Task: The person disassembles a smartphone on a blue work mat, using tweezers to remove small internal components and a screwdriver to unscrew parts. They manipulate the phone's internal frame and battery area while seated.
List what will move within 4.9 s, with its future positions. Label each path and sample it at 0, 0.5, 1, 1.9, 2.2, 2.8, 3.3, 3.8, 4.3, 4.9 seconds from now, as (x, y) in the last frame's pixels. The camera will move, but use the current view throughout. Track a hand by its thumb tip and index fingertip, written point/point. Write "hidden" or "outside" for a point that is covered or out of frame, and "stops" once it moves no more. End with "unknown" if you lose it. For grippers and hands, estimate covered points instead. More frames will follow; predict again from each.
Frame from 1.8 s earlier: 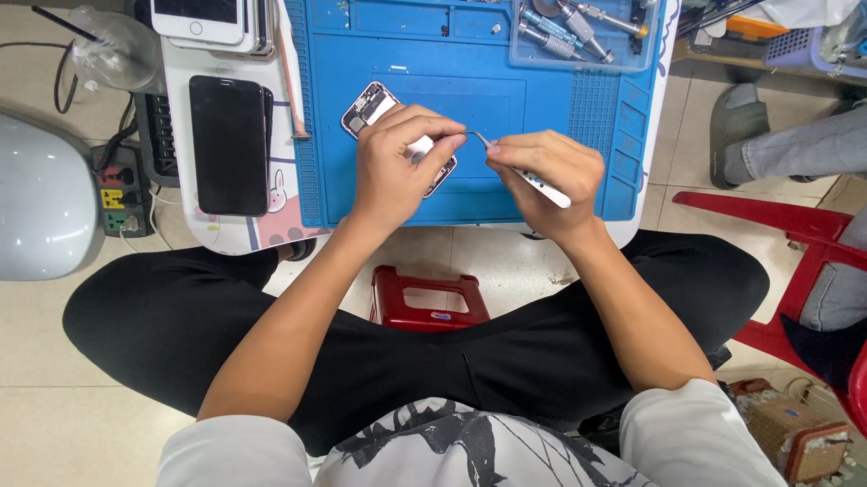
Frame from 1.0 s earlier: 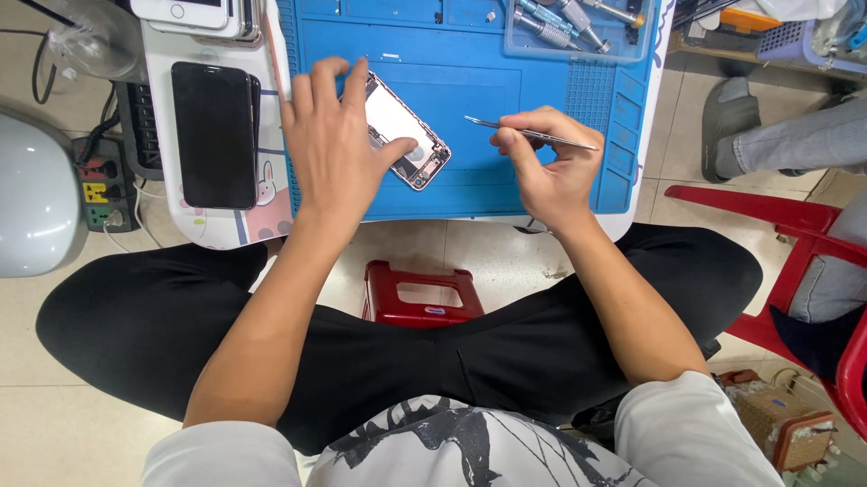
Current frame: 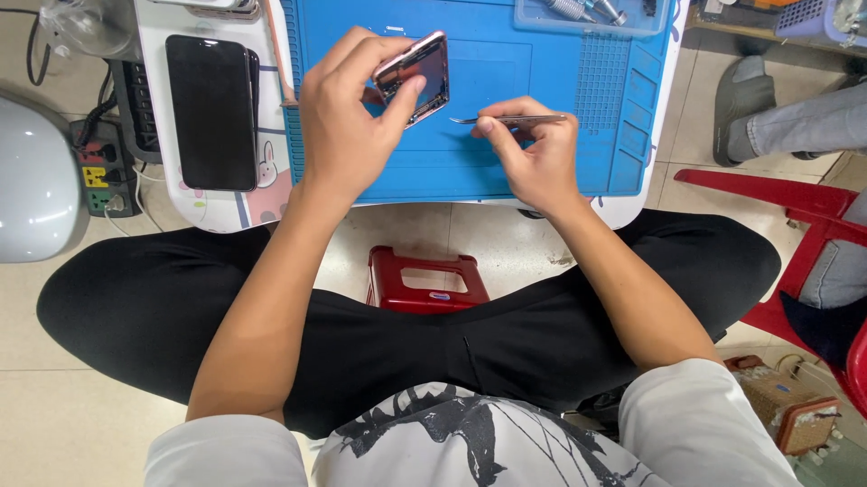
opened rose-gold phone housing: (413, 81) (424, 81) (436, 91) (433, 87) (433, 86) (433, 70) (443, 61) (434, 67) (434, 64) (445, 51)
curved metal tweezers: (515, 119) (494, 116) (483, 116) (484, 116) (483, 116) (579, 80) (593, 82) (590, 50) stops
silver precision screwdriver: (604, 8) (604, 8) (604, 8) (604, 8) (604, 8) (604, 8) (604, 8) outside outside (539, 39)
left hand: (416, 76)/(414, 51) (415, 112)/(414, 99) (415, 112)/(428, 94) (413, 113)/(420, 94) (412, 112)/(417, 98) (419, 105)/(420, 90) (438, 95)/(428, 94) (438, 100)/(429, 90) (440, 99)/(436, 89) (440, 88)/(432, 76)
right hand: (482, 116)/(478, 126) (464, 112)/(460, 113) (457, 111)/(454, 114) (456, 112)/(454, 113) (456, 113)/(453, 112) (566, 89)/(565, 52) (572, 106)/(586, 55) outside/(606, 3) outside (519, 54)/(524, 47)

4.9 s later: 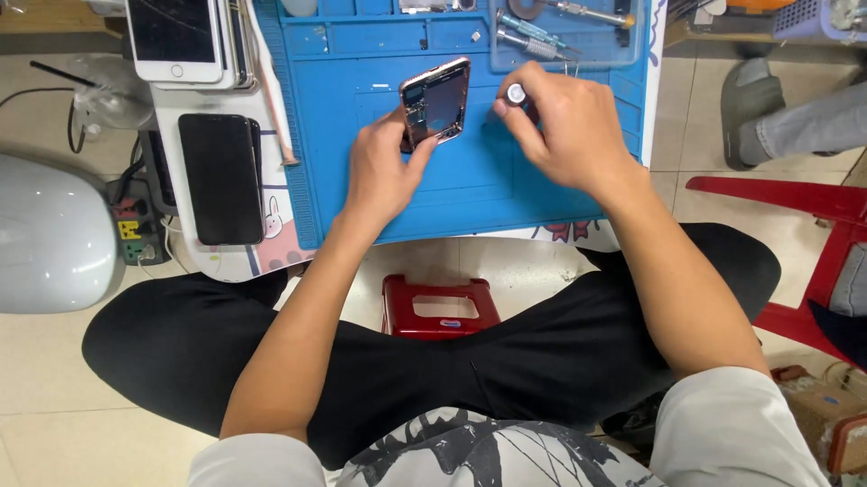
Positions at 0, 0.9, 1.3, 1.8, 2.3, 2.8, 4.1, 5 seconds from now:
silver precision screwdriver: (515, 95) (478, 117) (473, 116) (472, 117) (473, 119) (473, 118) hidden hidden
left hand: (433, 137)/(425, 126) (434, 143)/(432, 102) (435, 142)/(429, 112) (435, 142)/(429, 111) (437, 142)/(430, 108) (436, 141)/(429, 110) (438, 142)/(427, 106) (437, 140)/(430, 112)
right hand: (502, 104)/(507, 98) (467, 120)/(472, 122) (462, 119)/(470, 117) (461, 119)/(470, 119) (460, 120)/(468, 121) (461, 119)/(469, 120) (448, 108)/(449, 123) (448, 113)/(472, 116)

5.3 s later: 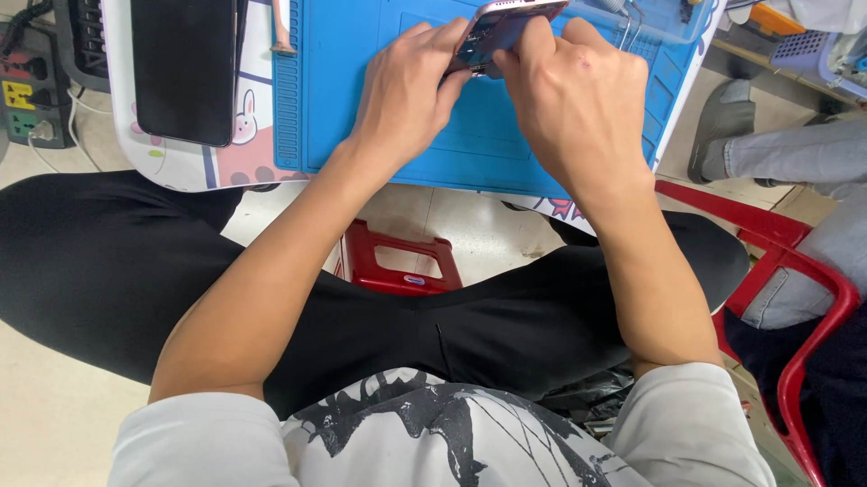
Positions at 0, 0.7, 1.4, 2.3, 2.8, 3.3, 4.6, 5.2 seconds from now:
opened rose-gold phone housing: (493, 35) (489, 35) (485, 40) (474, 39) (479, 41) (483, 35) (418, 107) (435, 90)
silver precision screwdriver: hidden hidden (508, 49) (509, 30) (532, 37) (570, 67) (639, 52) (623, 64)
left hand: (466, 71)/(463, 52) (463, 70)/(463, 47) (465, 72)/(477, 20) (465, 71)/(470, 28) (466, 71)/(473, 30) (469, 70)/(468, 45) (419, 134)/(448, 117) (505, 141)/(522, 142)
right hand: (506, 48)/(546, 65) (508, 37)/(500, 50) (505, 50)/(513, 62) (503, 32)/(524, 49) (512, 34)/(543, 42) (575, 46)/(605, 42) (690, 25)/(720, 36) (666, 37)/(690, 49)

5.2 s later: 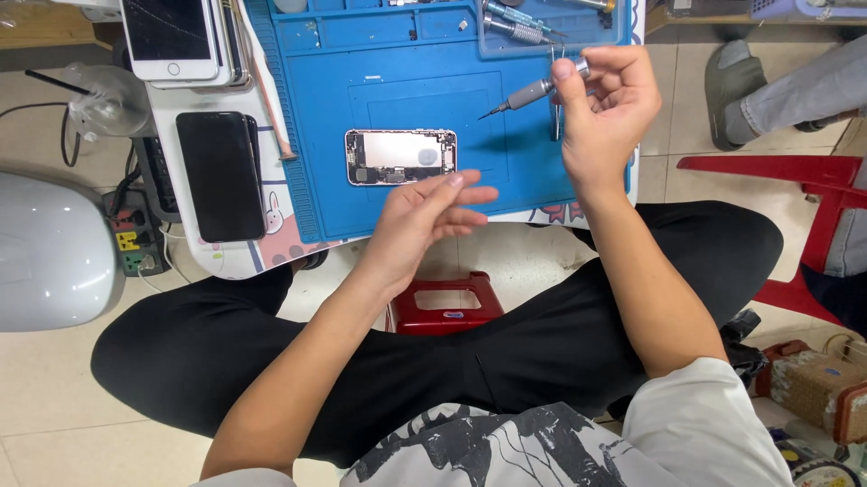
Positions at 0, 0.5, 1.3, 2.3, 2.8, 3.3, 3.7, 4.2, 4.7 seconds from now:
silver precision screwdriver: (536, 91) (532, 94) (501, 114) (473, 116) (473, 115) (464, 115) stops
left hand: (457, 178)/(481, 173) (469, 141)/(466, 121) (444, 171)/(436, 128) stops
right hand: (560, 61)/(586, 62) (568, 56)/(590, 59) (507, 98)/(534, 96) (473, 106)/(497, 107) (472, 106)/(495, 104) (475, 109)/(464, 107) (470, 115)/(458, 94) (471, 109)/(453, 91) (458, 114)/(462, 107)

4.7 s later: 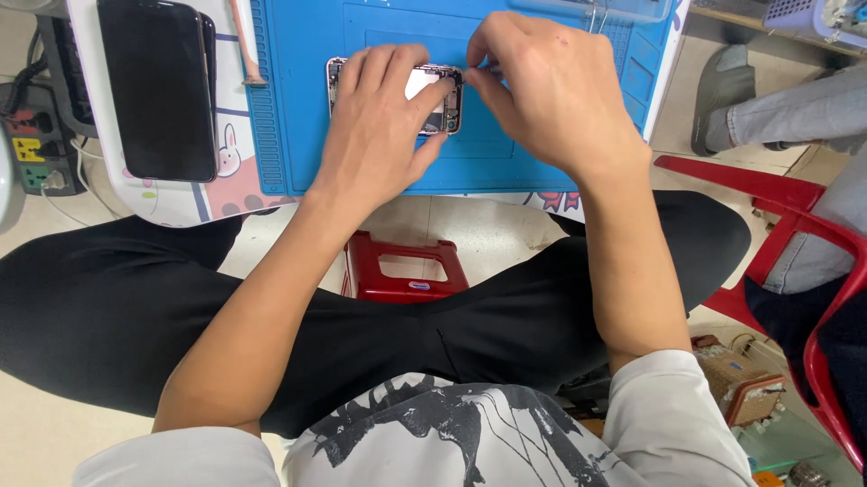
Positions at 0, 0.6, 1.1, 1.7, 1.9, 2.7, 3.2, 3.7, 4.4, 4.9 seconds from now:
silver precision screwdriver: (485, 72) (481, 74) (567, 72) (560, 75) (543, 75) (554, 77) (557, 77) (565, 85) (560, 93) (560, 95)
left hand: (445, 127)/(444, 82) (446, 128)/(440, 84) (445, 127)/(449, 77) (446, 128)/(450, 78) (445, 127)/(450, 78) (483, 104)/(490, 91) (476, 85)/(484, 88) (494, 120)/(490, 127) (479, 114)/(475, 118) (485, 115)/(475, 122)
right hand: (479, 67)/(487, 60) (465, 69)/(484, 50) (533, 67)/(570, 46) (539, 67)/(530, 72) (513, 71)/(514, 69) (552, 62)/(527, 69) (574, 64)/(539, 67) (590, 73)/(551, 73) (561, 82)/(538, 83) (556, 84)/(536, 84)

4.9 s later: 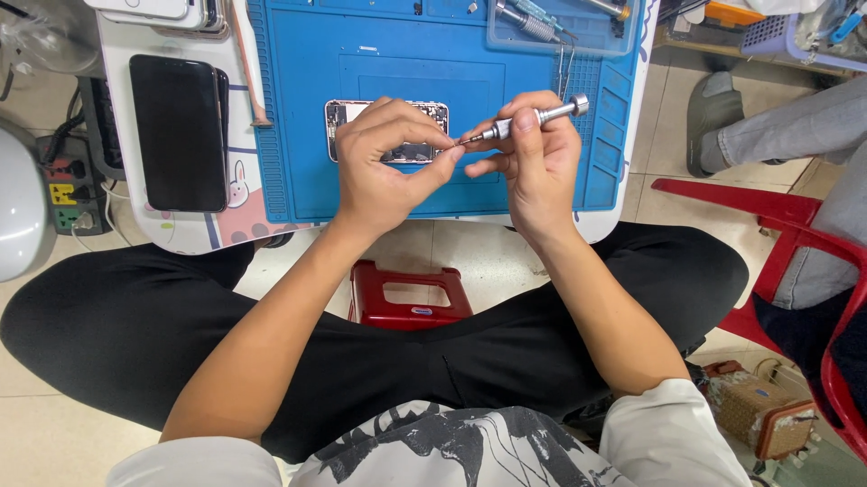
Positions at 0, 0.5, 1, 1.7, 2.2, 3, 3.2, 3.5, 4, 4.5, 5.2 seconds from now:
silver precision screwdriver: (526, 122) (529, 117) (530, 124) (532, 118) (526, 122) (527, 123) (527, 123) (526, 123) (526, 123) (528, 116) (532, 104)
left hand: (460, 141)/(451, 148) (467, 149)/(460, 140) (464, 145)/(459, 140) (461, 145)/(455, 149) (460, 144)/(453, 148) (458, 146)/(455, 146) (458, 145)/(455, 146) (457, 144)/(453, 145) (456, 143)/(456, 143) (453, 168)/(446, 113) (345, 181)/(352, 119)
right hand: (520, 112)/(505, 114) (531, 107)/(512, 109) (527, 114)/(512, 112) (531, 112)/(513, 111) (524, 116)/(507, 114) (522, 115)/(507, 114) (524, 115)/(508, 113) (522, 115)/(506, 113) (521, 115)/(507, 113) (527, 108)/(510, 109) (551, 89)/(519, 96)

